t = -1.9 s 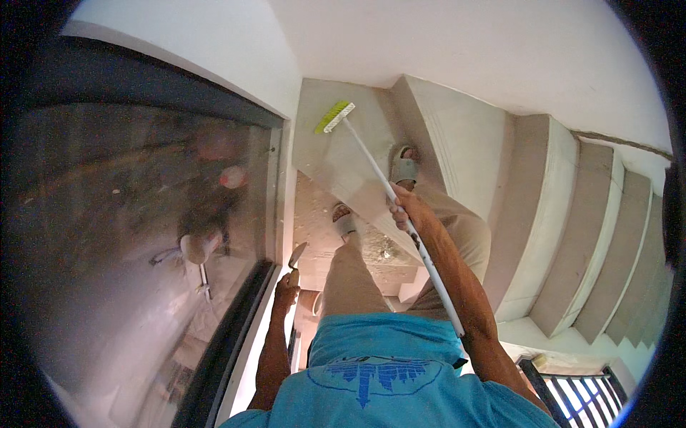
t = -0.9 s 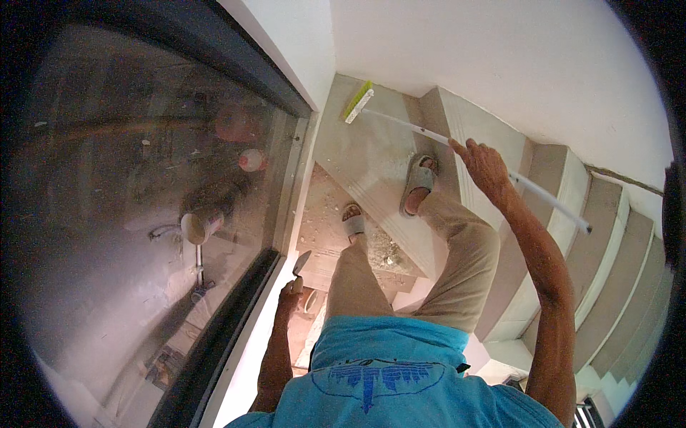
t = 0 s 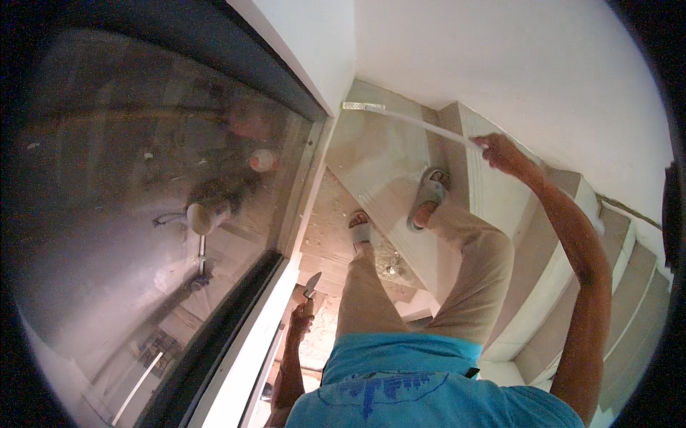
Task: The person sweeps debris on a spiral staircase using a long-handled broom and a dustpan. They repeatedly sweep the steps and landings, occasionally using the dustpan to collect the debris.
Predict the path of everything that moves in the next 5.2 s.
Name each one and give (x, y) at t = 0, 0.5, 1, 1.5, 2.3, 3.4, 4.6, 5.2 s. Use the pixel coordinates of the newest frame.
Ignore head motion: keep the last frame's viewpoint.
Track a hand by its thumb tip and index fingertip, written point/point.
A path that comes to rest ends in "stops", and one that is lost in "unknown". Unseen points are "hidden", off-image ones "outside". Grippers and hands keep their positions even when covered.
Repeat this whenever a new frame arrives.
white broom with green bristles: (450, 136) (443, 178) (438, 160) (446, 156) (419, 207) (396, 257) (418, 216) (402, 279)
metal trowel with wooden handle: (311, 288) (309, 280) (305, 281) (306, 273) (310, 285) (308, 296) (310, 297) (310, 303)
left hand: (313, 317)/(306, 303) (313, 309)/(306, 294) (307, 310)/(299, 295) (306, 304)/(299, 288) (310, 314)/(305, 299) (306, 320)/(304, 312) (309, 324)/(305, 310) (310, 327)/(306, 316)
right hand: (489, 154)/(474, 138) (466, 213)/(458, 188) (450, 176)/(439, 154) (462, 171)/(445, 149) (429, 224)/(432, 211) (419, 287)/(407, 258) (441, 250)/(434, 220) (433, 305)/(420, 280)

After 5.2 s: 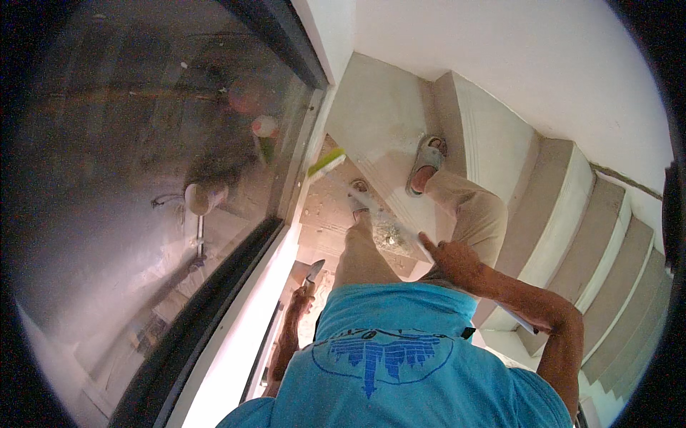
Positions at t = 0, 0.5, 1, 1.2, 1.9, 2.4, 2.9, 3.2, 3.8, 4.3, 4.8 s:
white broom with green bristles: (407, 235) (421, 190) (382, 215) (375, 229) (391, 202) (366, 233) (369, 205) (363, 252) (365, 241) (408, 162) (399, 134)
metal trowel with wooden handle: (313, 274) (310, 276) (312, 281) (312, 286) hidden hidden (303, 287) stops
left hand: (314, 299)/(310, 288) (313, 302)/(309, 293) (314, 303)/(312, 295) (314, 308)/(312, 303) unknown
right hand: (439, 261)/(424, 235) (436, 218)/(430, 192) (405, 244)/(395, 218) (403, 257)/(388, 231) (426, 240)/(415, 211) (396, 255)/(381, 234) (401, 233)/(388, 207) (386, 271)/(377, 247) (397, 263)/(384, 241) (463, 195)/(439, 175) (459, 140)/(427, 130)

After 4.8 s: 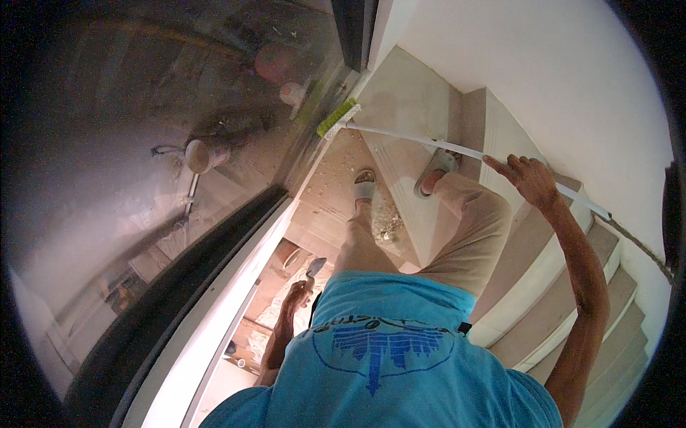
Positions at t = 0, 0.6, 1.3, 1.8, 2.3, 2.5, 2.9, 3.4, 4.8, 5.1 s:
white broom with green bristles: (461, 150) (455, 107) (463, 132) (459, 102) (451, 138) (458, 112) (456, 118) (409, 193) (401, 186) (391, 156)
metal trowel with wooden handle: (314, 270) (314, 271) (313, 273) (313, 274) (315, 277) (315, 278) (313, 280) (315, 281) stops
left hand: (312, 292)/(311, 286) (313, 297)/(312, 289) (311, 297)/(311, 290) (312, 299)/(311, 291) (314, 302)/(312, 292) (313, 302)/(311, 293) (312, 304)/(311, 295) (314, 305)/(312, 296) (319, 303)/(317, 300) (321, 305)/(319, 298)
right hand: (514, 173)/(490, 155) (504, 116)/(479, 102) (516, 150)/(493, 133) (511, 116)/(487, 100) (503, 144)/(478, 130) (515, 127)/(491, 108) (504, 136)/(480, 117) (446, 195)/(426, 181) (434, 182)/(416, 172) (423, 151)/(401, 142)

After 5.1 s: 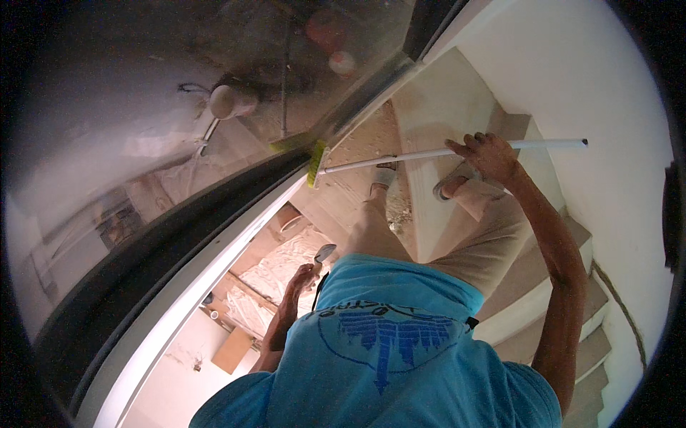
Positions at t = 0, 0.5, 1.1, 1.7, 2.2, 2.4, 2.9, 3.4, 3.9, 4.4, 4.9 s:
white broom with green bristles: (437, 153) (453, 148) (480, 141) (500, 167) (485, 188) (463, 209) (482, 221) (457, 235) (470, 251) (482, 231) (467, 257)
metal trowel with wooden handle: (323, 255) (325, 254) (326, 252) (322, 247) (326, 249) (326, 246) (323, 242) (323, 222) (328, 212) (323, 205) (328, 206)
left hand: (319, 278)/(318, 270) (321, 277)/(320, 267) (320, 275)/(320, 269) (317, 269)/(317, 264) (317, 267)/(318, 261) (316, 264)/(316, 258) (313, 258)/(314, 250) (311, 245)/(310, 233) (313, 235)/(315, 222) (305, 232)/(307, 215) (307, 231)/(311, 214)
right hand: (470, 159)/(451, 143) (490, 157)/(473, 138) (527, 157)/(513, 139) (531, 198)/(526, 181) (513, 219)/(509, 197) (488, 234)/(482, 215) (498, 268)/(499, 247) (460, 260)/(460, 237) (465, 284)/(472, 259) (476, 251)/(484, 230) (459, 287)/(460, 268)

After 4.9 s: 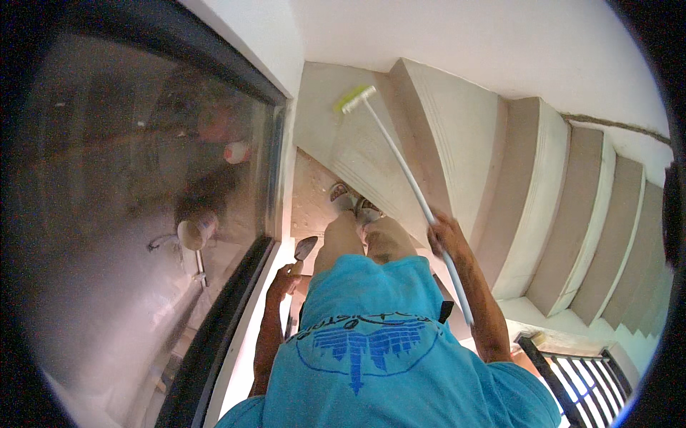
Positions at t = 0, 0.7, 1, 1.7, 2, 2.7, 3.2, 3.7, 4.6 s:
white broom with green bristles: (420, 198) (433, 234) (406, 219) (403, 292) (399, 260) (390, 334) (387, 352) (403, 332) (397, 347)
metal trowel with wooden handle: (303, 250) (294, 243) (285, 231) (259, 224) (256, 213) (281, 198) (266, 191) (291, 167) (287, 183)
left hand: (299, 279)/(296, 266) (288, 273)/(283, 258) (278, 266)/(275, 254) (248, 248)/(246, 235) (240, 236)/(240, 221) (256, 217)/(260, 201) (244, 206)/(248, 191) (258, 182)/(267, 169) (256, 196)/(261, 186)
right hand: (435, 226)/(426, 211) (445, 280)/(439, 251) (414, 246)/(404, 221) (403, 333)/(404, 309) (396, 292)/(397, 270) (376, 363)/(380, 344) (372, 378)/(375, 362) (394, 350)/(396, 336) (385, 358)/(388, 352)

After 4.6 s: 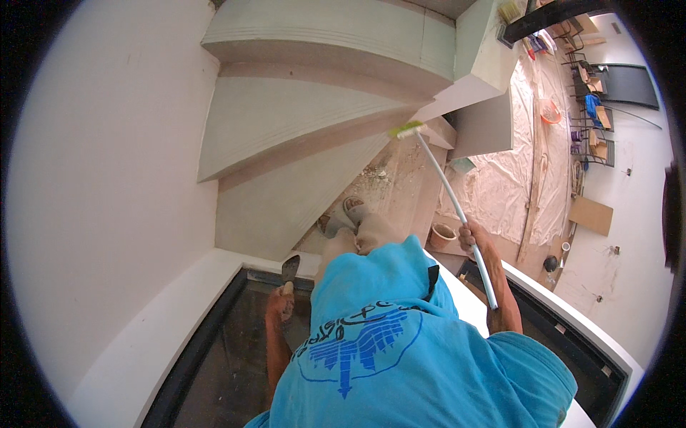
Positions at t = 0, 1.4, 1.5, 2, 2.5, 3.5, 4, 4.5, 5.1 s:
white broom with green bristles: (457, 205) (389, 187) (380, 193) (356, 170) (379, 156) (357, 182) (356, 177) (352, 179) (328, 163)
metal trowel with wooden handle: (289, 271) (296, 266) (294, 262) (307, 250) (398, 266) hidden hidden (454, 233) (433, 252)
left hand: (291, 296)/(289, 289) (311, 287)/(300, 283) (313, 283)/(303, 281) (337, 259)/(336, 263) (427, 263)/(428, 268) unknown
right hand: (464, 222)/(459, 217) (482, 239)/(465, 216) (470, 232)/(451, 211) (403, 168)/(378, 161) (410, 133)/(386, 141) (379, 161)/(355, 170) (369, 158)/(352, 169) (363, 153)/(351, 161) (349, 146)/(332, 152)

